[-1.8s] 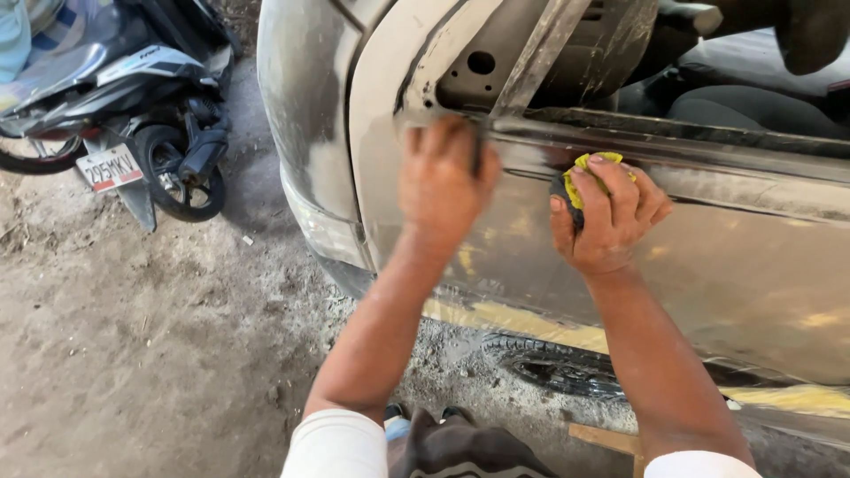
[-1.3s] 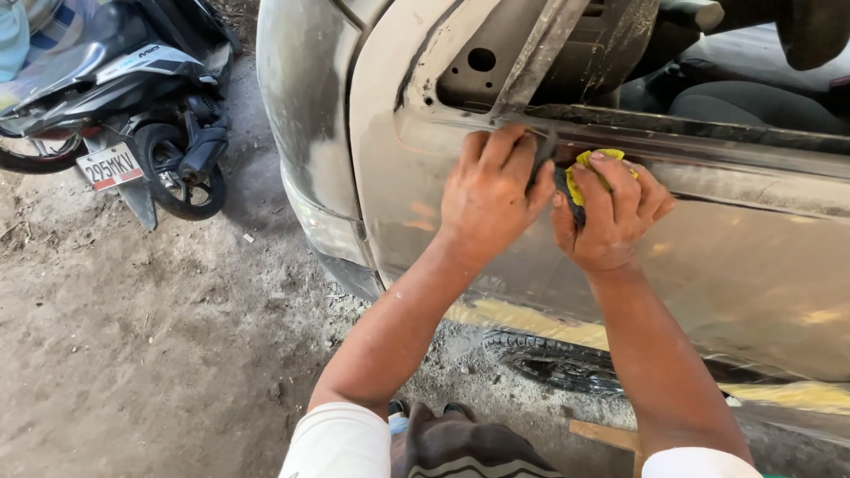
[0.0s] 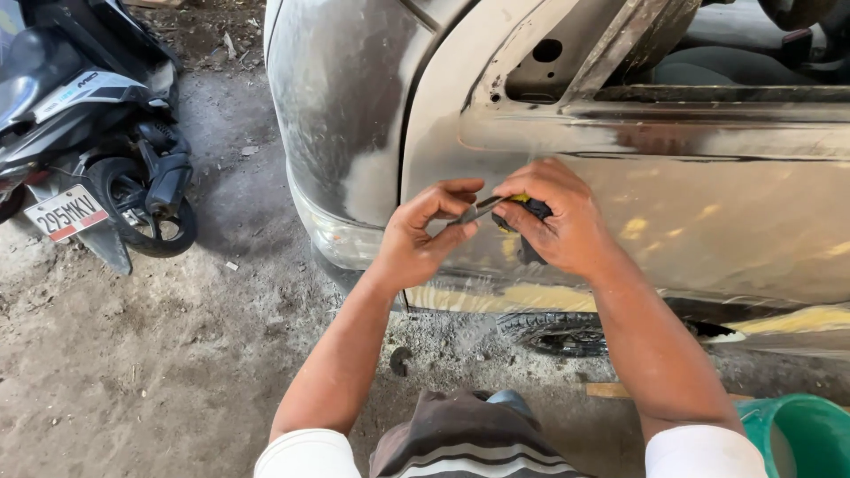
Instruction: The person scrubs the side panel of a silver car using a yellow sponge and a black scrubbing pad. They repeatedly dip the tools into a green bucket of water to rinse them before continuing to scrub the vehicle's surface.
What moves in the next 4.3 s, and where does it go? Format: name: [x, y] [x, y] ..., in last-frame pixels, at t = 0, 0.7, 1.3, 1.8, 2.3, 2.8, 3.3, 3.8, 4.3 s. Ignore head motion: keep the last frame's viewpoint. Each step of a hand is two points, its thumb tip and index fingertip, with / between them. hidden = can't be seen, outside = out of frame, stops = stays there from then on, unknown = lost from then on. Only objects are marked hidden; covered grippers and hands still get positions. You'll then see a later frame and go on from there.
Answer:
dark sandpaper pad with yellow backing: [474, 212] [443, 120] outside outside [401, 154] [396, 150] outside outside outside
yellow and gray rag: [523, 215] [552, 133] [541, 131] [544, 134] [493, 137] [448, 139] [534, 127] stops
left hand: [469, 221]/[462, 209] [462, 157]/[445, 128] [541, 40]/outside outside [426, 171]/[404, 151] [415, 168]/[390, 147] [536, 43]/[532, 2] outside outside
right hand: [497, 209]/[502, 193] [517, 132]/[541, 122] [524, 147]/[541, 121] [527, 143]/[545, 117] unknown

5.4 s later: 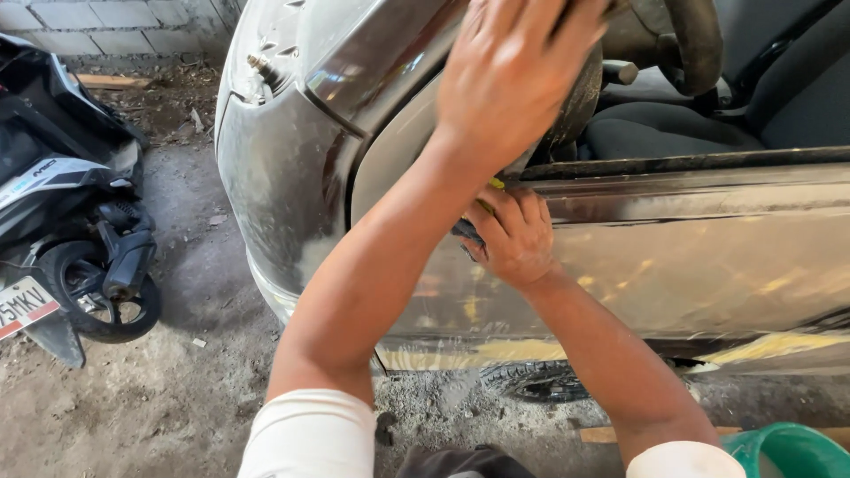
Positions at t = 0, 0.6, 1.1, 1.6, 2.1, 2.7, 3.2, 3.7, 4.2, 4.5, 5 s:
dark sandpaper pad with yellow backing: hidden [513, 47] [408, 130] [399, 165] [395, 169] [453, 92] [468, 68] [372, 181] [366, 204] [382, 178] [386, 205]

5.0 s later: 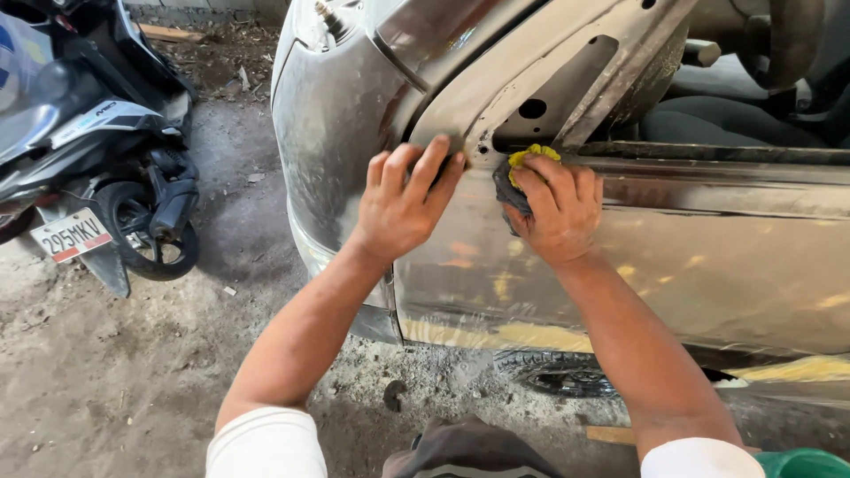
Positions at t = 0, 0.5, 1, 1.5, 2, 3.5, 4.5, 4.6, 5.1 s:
dark sandpaper pad with yellow backing: [438, 162] [476, 122] [539, 46] outside outside [404, 234] [446, 199] [460, 160] [479, 173]
yellow and gray rag: [522, 174] [522, 172] [519, 170] [520, 169] [524, 170] [460, 71] [573, 166] stops
left hand: [453, 168]/[459, 146] [480, 125]/[485, 107] [522, 79]/[544, 45] [588, 24]/outside [607, 15]/outside [418, 249]/[404, 228] [441, 209]/[450, 191] [450, 186]/[460, 166] [486, 195]/[481, 164]
right hand: [508, 194]/[517, 169] [507, 193]/[517, 168] [510, 198]/[518, 168] [512, 201]/[518, 169] [514, 199]/[520, 170] [441, 109]/[453, 89] [552, 169]/[586, 150] stops

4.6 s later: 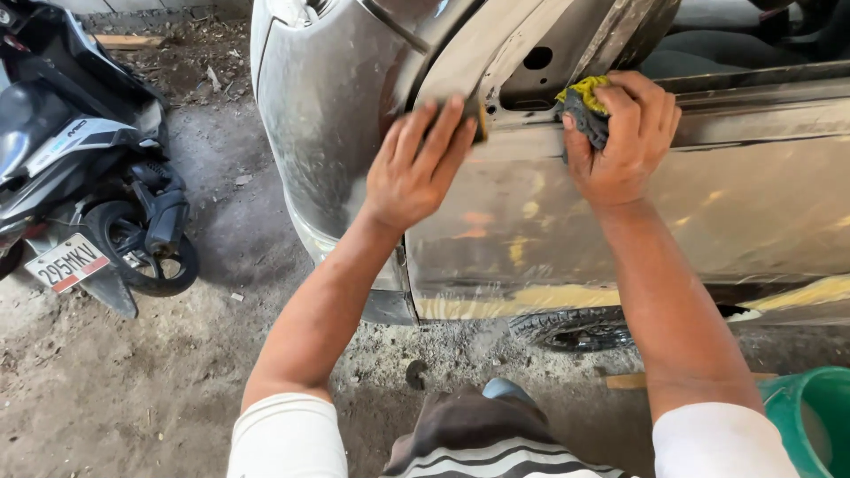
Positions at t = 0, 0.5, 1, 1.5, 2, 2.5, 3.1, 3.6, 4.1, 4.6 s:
dark sandpaper pad with yellow backing: [466, 121] [487, 131] [509, 136] [572, 118] [590, 116] [567, 122] [494, 150] [578, 145] [507, 148] [485, 134]
yellow and gray rag: [586, 109] [587, 105] [639, 87] [644, 79] [664, 78] [668, 77] [667, 84] stops
left hand: [458, 151]/[467, 127] [497, 154]/[489, 122] [538, 147]/[514, 124] [585, 129]/[557, 113] [600, 128]/[571, 113] [587, 136]/[563, 117] [521, 155]/[495, 139] [576, 162]/[559, 141] [516, 166]/[498, 143] [488, 161]/[481, 133]
right hand: [564, 114]/[598, 90] [564, 109]/[598, 87] [610, 92]/[645, 72] [627, 83]/[660, 64] [653, 73]/[670, 66] [655, 78]/[677, 63] [652, 82]/[679, 66] [653, 85]/[680, 66] [659, 82]/[682, 68] [661, 84]/[681, 75]

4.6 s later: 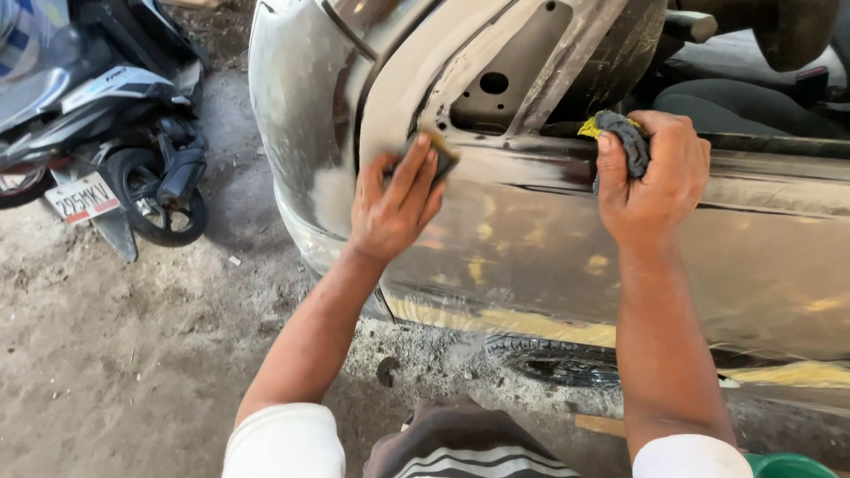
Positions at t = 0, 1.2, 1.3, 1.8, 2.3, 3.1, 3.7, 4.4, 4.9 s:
dark sandpaper pad with yellow backing: [433, 155] [429, 163] [447, 174] [535, 195] [425, 187] [481, 191] [444, 158] [614, 184] [426, 214]
yellow and gray rag: [618, 138] [619, 138] [614, 140] [608, 139] [611, 138] [614, 141] [704, 144] [704, 164] [531, 253]
left hand: [435, 182]/[426, 154] [446, 193]/[429, 167] [463, 193]/[447, 169] [524, 214]/[522, 197] [457, 200]/[433, 180] [492, 206]/[470, 182] [487, 177]/[466, 151] [587, 204]/[592, 174] [423, 226]/[420, 200]
right hand: [604, 136]/[630, 130] [604, 135]/[630, 130] [604, 135]/[629, 130] [601, 135]/[627, 127] [594, 135]/[624, 125] [598, 138]/[628, 126] [687, 144]/[711, 125] [695, 168]/[730, 149] [522, 244]/[533, 205]

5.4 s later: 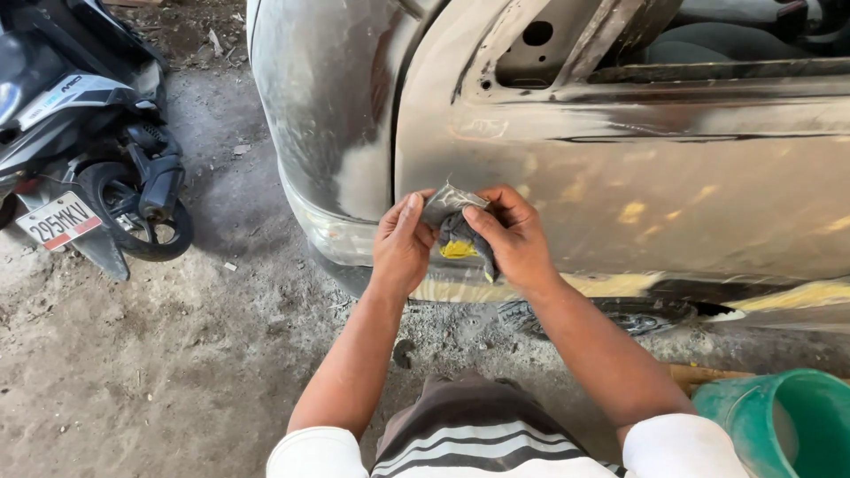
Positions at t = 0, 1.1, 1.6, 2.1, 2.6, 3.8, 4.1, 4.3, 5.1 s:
dark sandpaper pad with yellow backing: [452, 208] [547, 98] [535, 109] [658, 102] [649, 86] [541, 107] [472, 114] [599, 113] [746, 88]
yellow and gray rag: [464, 247] [386, 136] [434, 53] [431, 59] [426, 59] [427, 61] [429, 59] [428, 60] [487, 89]
left hand: [417, 201]/[438, 197] [398, 145]/[373, 110] [438, 80]/[433, 25] [450, 80]/[427, 27] [447, 80]/[419, 30] [436, 73]/[416, 32] [434, 75]/[416, 33] [435, 72]/[417, 32] [489, 108]/[495, 70]
right hand: [471, 210]/[470, 202] [518, 121]/[544, 125] [516, 132]/[535, 117] [619, 104]/[646, 84] [603, 99]/[618, 89] [505, 126]/[520, 102] [467, 129]/[474, 102] [557, 125]/[576, 104] [700, 91]/[702, 89]

